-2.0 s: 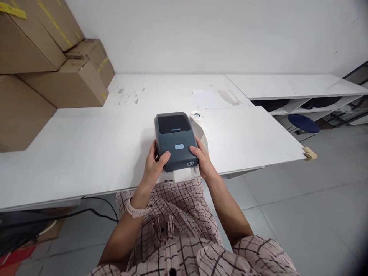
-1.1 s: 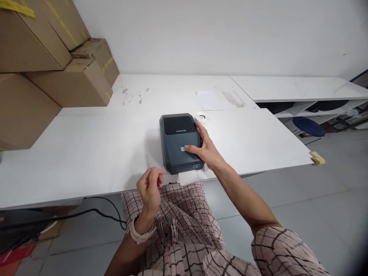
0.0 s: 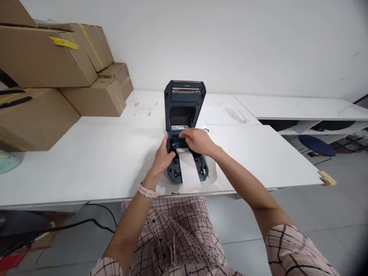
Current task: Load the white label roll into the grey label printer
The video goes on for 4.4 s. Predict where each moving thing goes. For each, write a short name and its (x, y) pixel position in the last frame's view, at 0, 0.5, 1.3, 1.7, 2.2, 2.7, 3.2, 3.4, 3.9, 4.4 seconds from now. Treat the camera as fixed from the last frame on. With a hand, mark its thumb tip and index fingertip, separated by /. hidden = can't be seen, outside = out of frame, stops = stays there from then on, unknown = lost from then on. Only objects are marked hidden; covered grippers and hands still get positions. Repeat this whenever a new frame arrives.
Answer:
grey label printer: (186, 146) (186, 146) (186, 146) (186, 146) (186, 146) (186, 146) (186, 146) (184, 141) (187, 152) (186, 154)
large white label roll: (205, 133) (205, 133) (205, 135) (196, 140) (182, 148) (182, 147) (182, 147) (182, 147) hidden hidden
small white paper roll: (182, 150) (201, 153) (220, 155) stops
left hand: (175, 152)/(169, 133) (173, 153)/(168, 133) (172, 153)/(169, 134) (172, 153)/(168, 134) (172, 153)/(167, 134) (173, 151)/(169, 138) (179, 161)/(170, 147) (180, 161)/(169, 146) (167, 155)/(157, 141) (179, 161)/(163, 146)
right hand: (187, 137)/(179, 136) (207, 160)/(194, 150) (210, 142)/(208, 129) unknown

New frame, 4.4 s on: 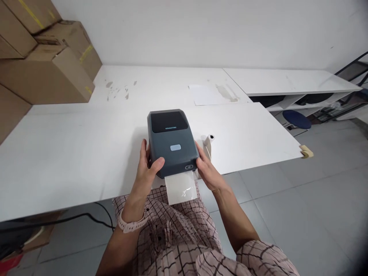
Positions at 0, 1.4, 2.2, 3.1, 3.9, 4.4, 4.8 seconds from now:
grey label printer: (173, 143) (171, 142) (172, 140) (168, 128) stops
large white label roll: hidden hidden hidden (167, 136) (200, 115) (199, 119) (199, 119)
small white paper roll: (210, 140) (210, 140) (210, 140) (210, 140) (210, 140) (209, 142) (173, 130)
left hand: (163, 155)/(144, 137) (169, 189)/(163, 202) (136, 157)/(144, 131) (157, 144)/(149, 123) stops
right hand: (192, 157)/(191, 138) (178, 146)/(189, 119) (216, 135)/(200, 115) (166, 146)/(155, 123) (196, 118)/(200, 102) (213, 148)/(207, 136) (178, 141)/(166, 130)

